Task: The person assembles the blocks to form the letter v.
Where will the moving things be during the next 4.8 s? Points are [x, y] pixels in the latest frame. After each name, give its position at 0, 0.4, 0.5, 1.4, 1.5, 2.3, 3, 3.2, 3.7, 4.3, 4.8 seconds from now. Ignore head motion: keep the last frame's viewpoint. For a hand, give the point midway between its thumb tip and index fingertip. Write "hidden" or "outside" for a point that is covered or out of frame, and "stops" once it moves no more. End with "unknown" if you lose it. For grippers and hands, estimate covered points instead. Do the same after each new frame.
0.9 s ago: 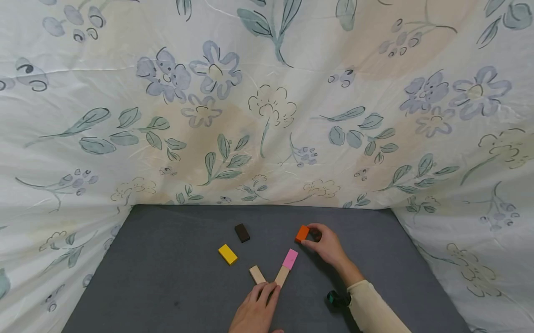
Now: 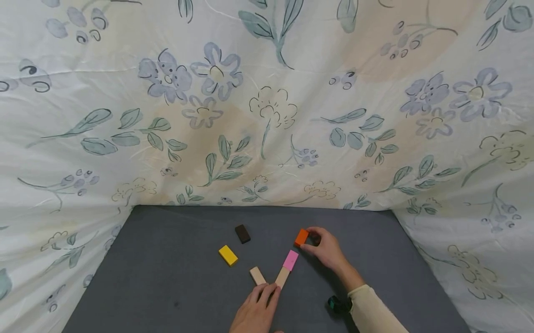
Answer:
right hand: [306, 239] [306, 241] [305, 241] [302, 245] [302, 245] [301, 245] [302, 245] [302, 245] [303, 242] [304, 246] [304, 254]

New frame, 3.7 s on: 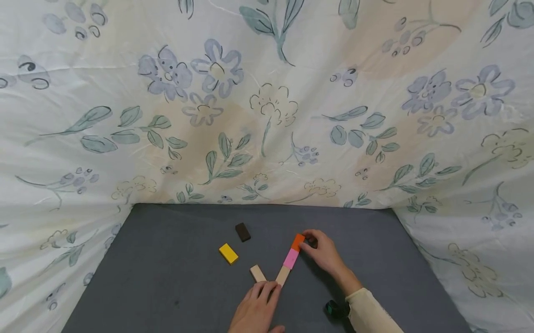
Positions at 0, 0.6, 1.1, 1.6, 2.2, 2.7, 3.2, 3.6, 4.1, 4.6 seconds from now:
left hand: [286, 311] [287, 301] [276, 281] [248, 264] [232, 256] stops
right hand: [303, 240] [304, 244] [304, 252] [301, 261] [291, 273] [281, 287] [273, 299] stops

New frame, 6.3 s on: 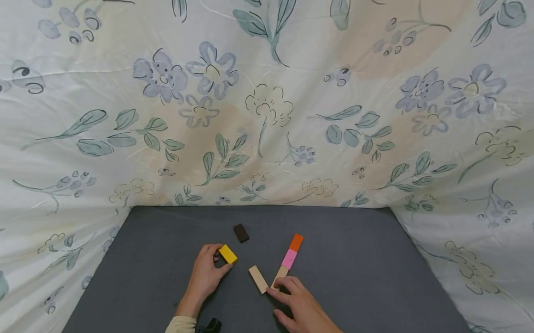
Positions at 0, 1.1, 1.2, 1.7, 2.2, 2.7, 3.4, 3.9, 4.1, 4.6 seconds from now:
yellow block: [228, 253] [234, 256] [234, 257] [238, 257] [240, 257] [243, 258] [246, 259] stops
left hand: [227, 257] [234, 259] [235, 259] [239, 260] [241, 260] [245, 261] [247, 262] stops

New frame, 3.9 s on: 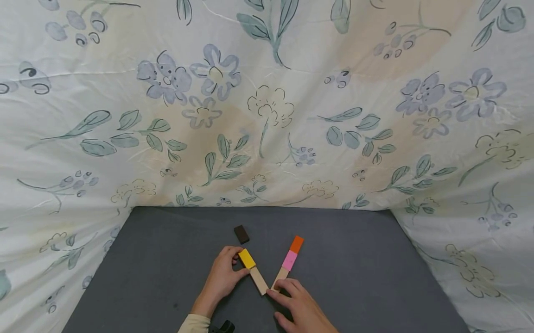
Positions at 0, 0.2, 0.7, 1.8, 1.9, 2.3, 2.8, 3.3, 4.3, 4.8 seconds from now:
left hand: [248, 262] [248, 262] [248, 262] [247, 257] [246, 255] [236, 245] [234, 241] [235, 236] stops

